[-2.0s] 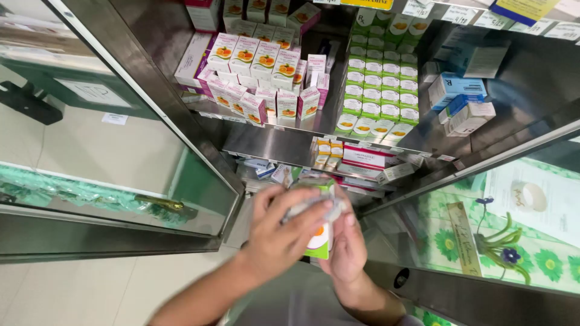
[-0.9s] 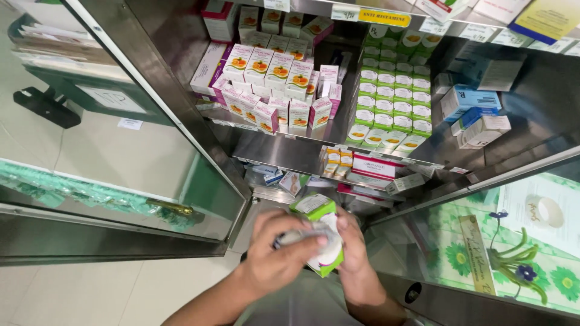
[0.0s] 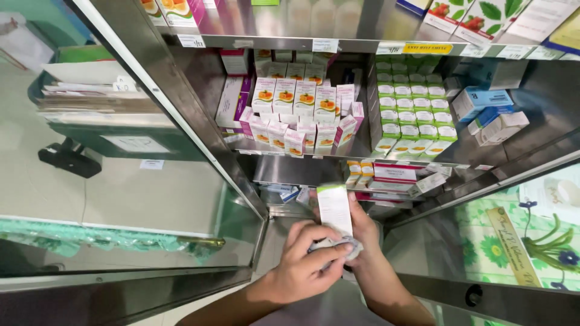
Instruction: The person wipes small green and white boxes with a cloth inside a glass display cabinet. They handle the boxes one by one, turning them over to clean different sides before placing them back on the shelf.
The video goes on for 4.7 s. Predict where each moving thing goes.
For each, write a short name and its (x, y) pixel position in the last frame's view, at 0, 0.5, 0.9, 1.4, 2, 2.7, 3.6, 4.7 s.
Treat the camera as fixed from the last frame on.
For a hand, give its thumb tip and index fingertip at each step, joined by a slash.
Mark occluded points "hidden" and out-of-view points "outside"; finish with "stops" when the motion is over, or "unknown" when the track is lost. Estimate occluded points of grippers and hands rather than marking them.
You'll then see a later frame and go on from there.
grey cleaning cloth: (340, 247) (307, 209) (313, 191) (317, 232) (253, 267) (248, 278) (238, 287) (404, 250)
small green and white box: (335, 216) (320, 209) (327, 213) (323, 199) (247, 248) (239, 251) (245, 256) (396, 215)
left hand: (341, 256)/(348, 247) (314, 216)/(319, 206) (317, 204)/(319, 190) (315, 240)/(326, 231) (257, 281)/(261, 270) (259, 287)/(254, 278) (244, 294)/(244, 290) (400, 248)/(406, 236)
right hand: (352, 195)/(318, 194) (338, 188)/(303, 180) (345, 199)/(327, 196) (339, 184)/(302, 175) (255, 226)/(219, 235) (241, 229)/(214, 247) (253, 235)/(229, 244) (425, 213)/(404, 203)

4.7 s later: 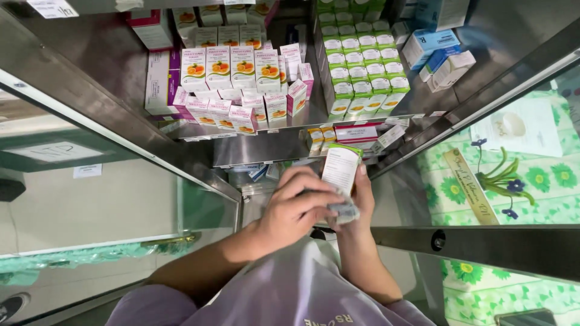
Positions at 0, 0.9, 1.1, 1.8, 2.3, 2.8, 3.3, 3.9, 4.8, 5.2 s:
grey cleaning cloth: (343, 211) (354, 207) (350, 186) (330, 205) (332, 184) (340, 177) (289, 184) (200, 232) (202, 239) (288, 204)
small green and white box: (340, 176) (335, 178) (334, 184) (321, 184) (325, 196) (332, 193) (296, 204) (244, 235) (226, 225) (283, 178)
left hand: (340, 210)/(342, 197) (344, 206)/(348, 198) (339, 184)/(347, 177) (322, 203)/(326, 195) (327, 182)/(331, 178) (333, 178)/(340, 170) (285, 186)/(289, 176) (202, 239)/(201, 226) (199, 246)/(198, 234) (281, 206)/(285, 200)
right hand: (365, 169)/(346, 163) (365, 164)/(334, 158) (362, 165)/(334, 168) (345, 162)/(311, 162) (341, 165)/(309, 160) (354, 159)/(323, 153) (316, 164)/(284, 161) (232, 199)/(201, 212) (223, 196)/(193, 214) (300, 158)/(269, 153)

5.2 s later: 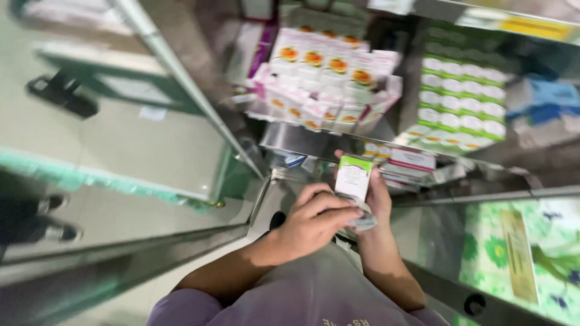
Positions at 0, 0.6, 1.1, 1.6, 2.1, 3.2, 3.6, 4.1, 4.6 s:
grey cleaning cloth: (361, 217) (420, 218) (460, 232) (456, 222) (466, 229) (453, 243) (476, 253) (463, 253) (458, 241)
small green and white box: (353, 184) (439, 211) (449, 222) (427, 228) (417, 234) (425, 219) (440, 233) (417, 247) (421, 213)
left hand: (352, 216)/(359, 211) (414, 209)/(422, 209) (453, 230)/(467, 224) (455, 220)/(463, 211) (461, 227)/(473, 219) (450, 240)/(461, 234) (474, 251)/(483, 244) (459, 253)/(465, 245) (452, 240)/(462, 234)
right hand: (380, 171)/(344, 153) (435, 213)/(443, 181) (416, 215)/(459, 209) (413, 219)/(440, 214) (400, 216)/(429, 219) (400, 219)/(437, 210) (406, 221)/(450, 224) (399, 229)/(422, 221) (401, 217)/(436, 206)

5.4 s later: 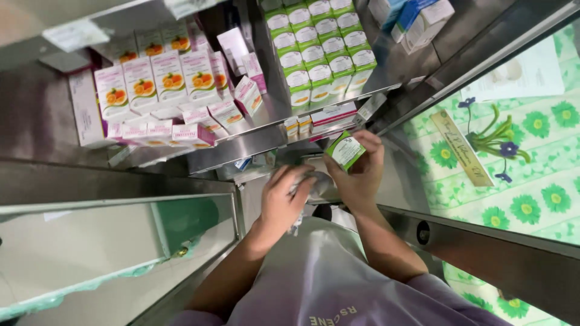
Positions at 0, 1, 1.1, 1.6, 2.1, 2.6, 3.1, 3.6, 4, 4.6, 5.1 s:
grey cleaning cloth: (308, 188) (328, 138) (328, 137) (315, 154) (300, 162) (268, 166) outside outside outside outside (126, 225)
small green and white box: (345, 151) (352, 94) (352, 93) (340, 76) stops
small green and white box: outside outside outside outside outside outside outside outside outside outside (213, 195)
left hand: (314, 177)/(314, 169) (345, 113)/(338, 110) (346, 113)/(337, 110) (326, 132)/(324, 132) (289, 141)/(294, 140) (268, 156)/(263, 144) outside outside outside outside (127, 215)/(84, 207)
right hand: (318, 159)/(351, 144) (364, 99)/(363, 87) (363, 101)/(363, 89) (344, 95)/(386, 81) (337, 99)/(376, 85) (305, 158)/(305, 145) (178, 133)/(165, 112) outside outside outside (206, 198)/(203, 158)

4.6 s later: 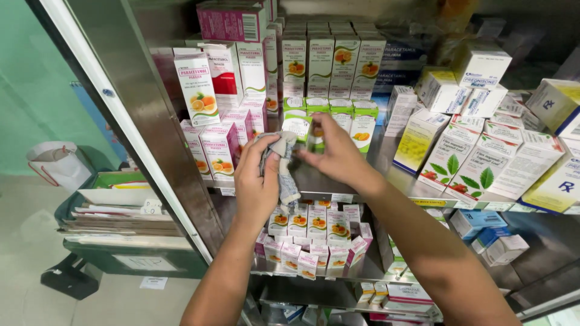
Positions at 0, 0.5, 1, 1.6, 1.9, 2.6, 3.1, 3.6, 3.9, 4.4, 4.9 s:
grey cleaning cloth: (283, 168) (310, 280) outside outside outside outside outside outside outside outside outside
small green and white box: (297, 138) (342, 297) outside outside outside outside outside outside outside outside outside
left hand: (275, 151)/(279, 137) (308, 275)/(299, 254) outside outside outside outside outside outside outside outside outside
right hand: (301, 154)/(307, 119) (343, 295)/(345, 264) outside/(312, 317) outside outside outside outside outside outside outside outside

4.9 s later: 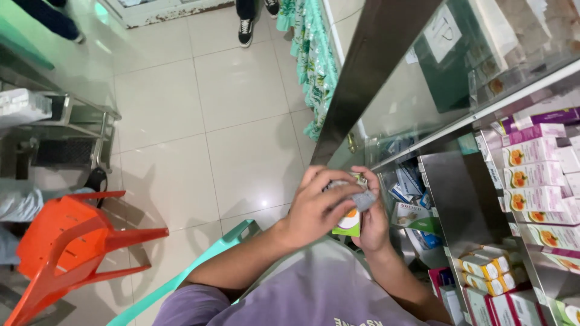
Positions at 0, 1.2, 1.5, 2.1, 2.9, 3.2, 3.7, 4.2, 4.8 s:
grey cleaning cloth: (357, 197) (380, 212) (380, 196) (408, 223) (508, 286) (518, 294) (510, 289) (504, 260) (517, 235)
small green and white box: (349, 208) (366, 205) (380, 217) (430, 259) (492, 292) (495, 286) (505, 288) (492, 255) (466, 245)
left hand: (358, 202)/(362, 188) (375, 212)/(392, 205) (374, 198)/(393, 193) (404, 206)/(422, 204) (508, 295)/(522, 283) (496, 278)/(529, 305) (494, 280)/(538, 303) (490, 261)/(517, 267) (504, 240)/(524, 238)
right hand: (381, 191)/(360, 170) (408, 216)/(405, 181) (415, 231)/(417, 200) (465, 279)/(466, 247) (537, 317)/(550, 286) (533, 312)/(549, 292) (552, 323)/(555, 297) (548, 295)/(539, 246) (524, 276)/(515, 232)

